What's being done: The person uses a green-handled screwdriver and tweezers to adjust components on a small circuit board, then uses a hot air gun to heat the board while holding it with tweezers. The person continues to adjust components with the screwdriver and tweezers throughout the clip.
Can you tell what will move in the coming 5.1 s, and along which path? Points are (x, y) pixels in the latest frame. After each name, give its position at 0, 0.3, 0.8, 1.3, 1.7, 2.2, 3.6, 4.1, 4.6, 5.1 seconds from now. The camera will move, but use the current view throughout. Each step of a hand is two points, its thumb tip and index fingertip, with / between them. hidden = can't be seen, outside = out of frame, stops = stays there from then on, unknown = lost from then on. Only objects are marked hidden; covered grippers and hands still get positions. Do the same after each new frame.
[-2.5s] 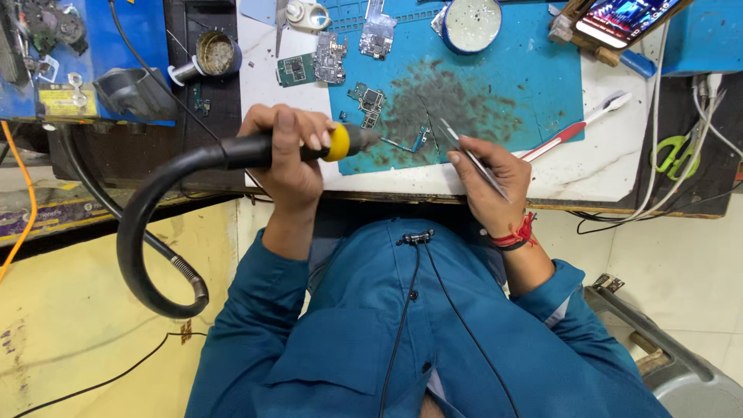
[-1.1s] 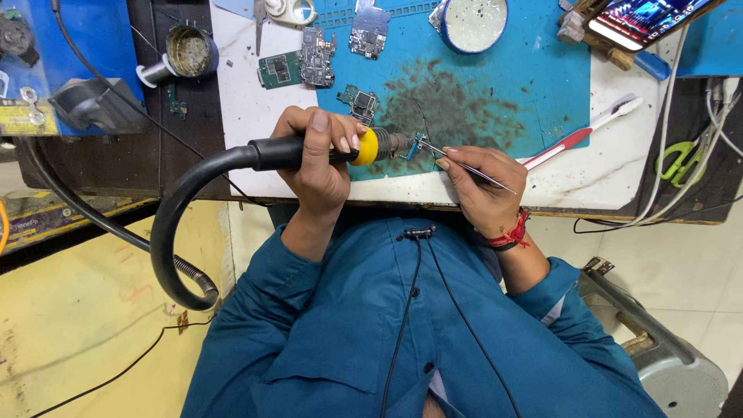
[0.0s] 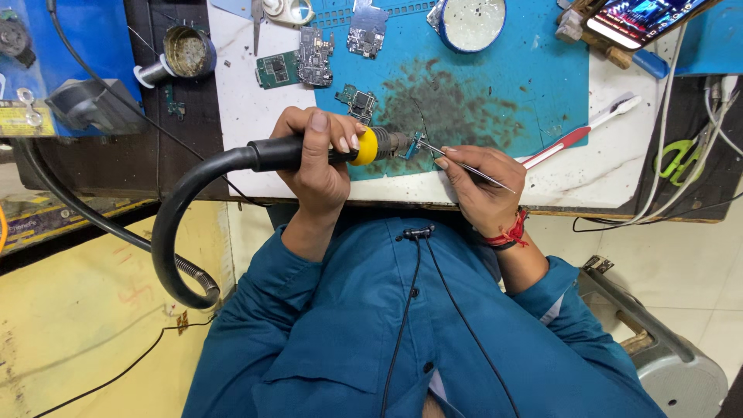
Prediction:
black hot air gun with yellow collar: (353, 149) (352, 149) (352, 150) (352, 149) (352, 149) (353, 149) (348, 154) (341, 165) (238, 231) outside
metal tweezers: (469, 168) (468, 166) (467, 167) (467, 167) (467, 167) (467, 167) (483, 155) stops
left hand: (317, 115)/(323, 132) (319, 116)/(322, 131) (319, 116)/(322, 133) (318, 117)/(322, 132) (319, 117)/(322, 132) (320, 117)/(324, 134) (312, 122)/(316, 139) (301, 138)/(303, 156) (136, 253)/(187, 254) outside/(37, 192)
right hand: (442, 162)/(448, 150) (440, 161)/(448, 149) (440, 160)/(448, 150) (442, 161)/(447, 150) (442, 160)/(448, 149) (442, 161)/(448, 150) (459, 146)/(468, 135) (459, 143)/(467, 133) (460, 145)/(470, 134) (463, 147)/(474, 136)

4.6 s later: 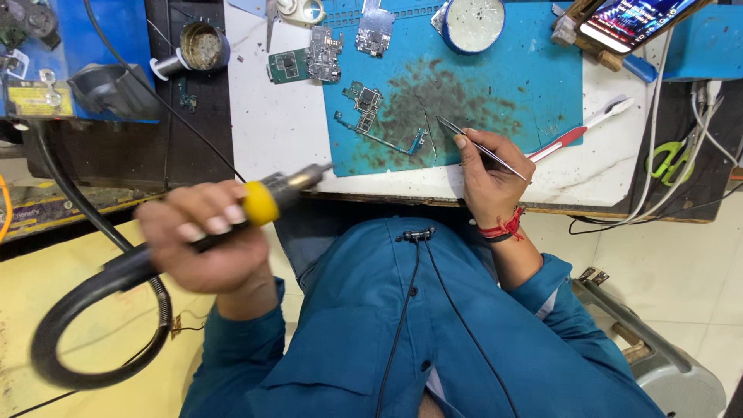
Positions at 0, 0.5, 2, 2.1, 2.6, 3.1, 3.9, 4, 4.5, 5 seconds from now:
black hot air gun with yellow collar: (245, 211) outside (104, 106) stops
metal tweezers: (483, 150) (484, 151) (463, 162) stops
left hand: (143, 231)/(192, 236) outside/(45, 174) (410, 168)/(407, 152) stops
right hand: (460, 140)/(469, 129) (462, 142)/(473, 132) (442, 151)/(449, 146) stops

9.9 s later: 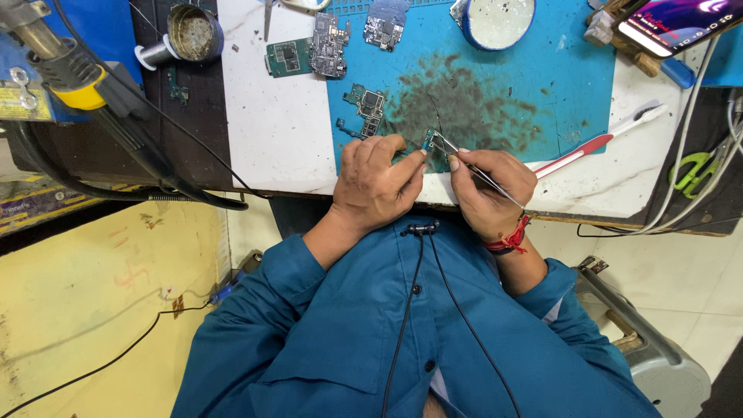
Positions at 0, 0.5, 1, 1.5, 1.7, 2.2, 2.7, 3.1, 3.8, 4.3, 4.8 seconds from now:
metal tweezers: (479, 172) (478, 172) (478, 171) (478, 171) (478, 171) (478, 182) (498, 176) (496, 170) (498, 176) (493, 171) (488, 166)
small white magnifying loupe: (305, 3) (305, 3) (305, 3) (305, 3) (305, 3) (305, 3) (305, 3) outside (345, 157) (374, 159) (428, 155)
left hand: (422, 169)/(421, 154) (422, 168)/(421, 154) (422, 167)/(421, 152) (421, 167)/(420, 152) (422, 167)/(420, 152) (422, 171)/(423, 156) (373, 137)/(362, 133) (294, 26)/outside (344, 153)/(330, 124) (380, 165)/(366, 135) (429, 165)/(422, 136)
right hand: (455, 158)/(463, 153) (455, 159)/(462, 151) (455, 157)/(463, 151) (455, 157)/(462, 151) (455, 158)/(462, 152) (452, 172)/(461, 167) (478, 166)/(489, 162) (477, 162)/(488, 158) (481, 165)/(490, 163) (474, 158)/(485, 154) (467, 156)/(478, 150)

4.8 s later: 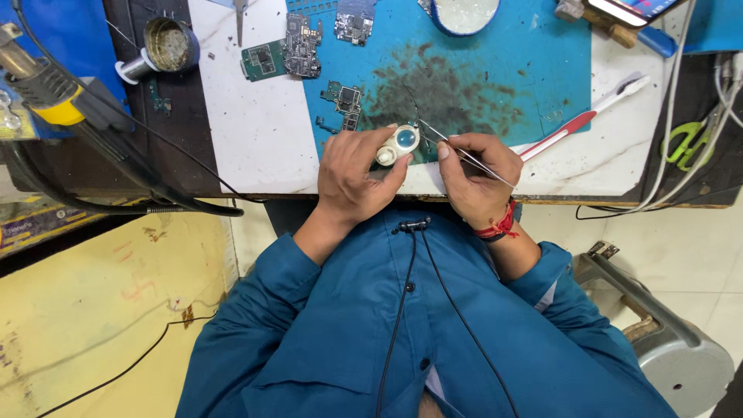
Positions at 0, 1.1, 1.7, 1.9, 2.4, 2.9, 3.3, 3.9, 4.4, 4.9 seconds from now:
metal tweezers: (467, 154) (463, 158) (461, 159) (461, 158) (460, 158) (460, 157) (460, 158) (462, 158) (465, 157) (466, 178)
small white magnifying loupe: (398, 145) (399, 143) (399, 143) (399, 143) (399, 143) (399, 144) (400, 145) (400, 144) (378, 98) (355, 50)
left hand: (407, 157)/(396, 129) (410, 157)/(397, 127) (410, 158)/(395, 127) (410, 157)/(395, 128) (410, 157)/(395, 128) (410, 158)/(395, 127) (410, 158)/(395, 129) (409, 158)/(396, 129) (388, 114)/(370, 79) (419, 173)/(418, 161)
right hand: (445, 145)/(455, 139) (439, 146)/(450, 142) (436, 147)/(447, 143) (437, 147)/(447, 143) (435, 147)/(446, 143) (437, 146)/(445, 142) (436, 147)/(445, 143) (438, 147)/(448, 142) (445, 147)/(453, 140) (439, 169)/(449, 165)

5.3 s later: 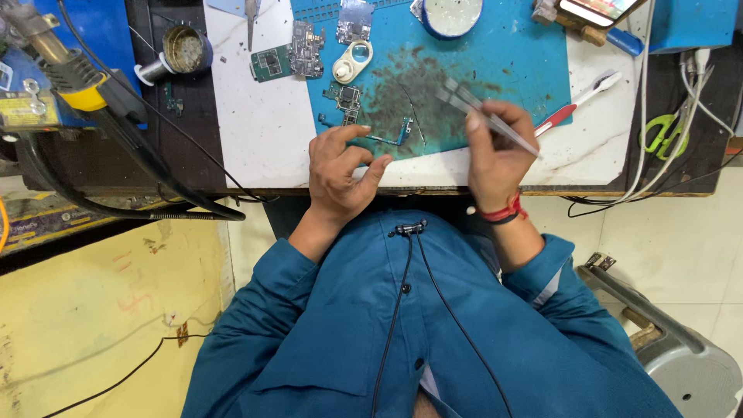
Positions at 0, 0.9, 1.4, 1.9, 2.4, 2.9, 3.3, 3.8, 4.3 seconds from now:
metal tweezers: (491, 121) (499, 58) (501, 58) (503, 57) (522, 54) (488, 118) (454, 151) (447, 151) (446, 153)
left hand: (391, 161)/(372, 165) (394, 162)/(378, 165) (394, 161)/(378, 164) (394, 162)/(377, 167) (393, 161)/(377, 166) (391, 162)/(381, 154) (391, 161)/(387, 146) stops
right hand: (475, 117)/(486, 107) (483, 51)/(491, 39) (485, 51)/(493, 38) (488, 51)/(496, 38) (512, 48)/(518, 37) (474, 116)/(484, 107) (436, 142)/(441, 137) (428, 144)/(432, 137) (429, 147)/(431, 142)

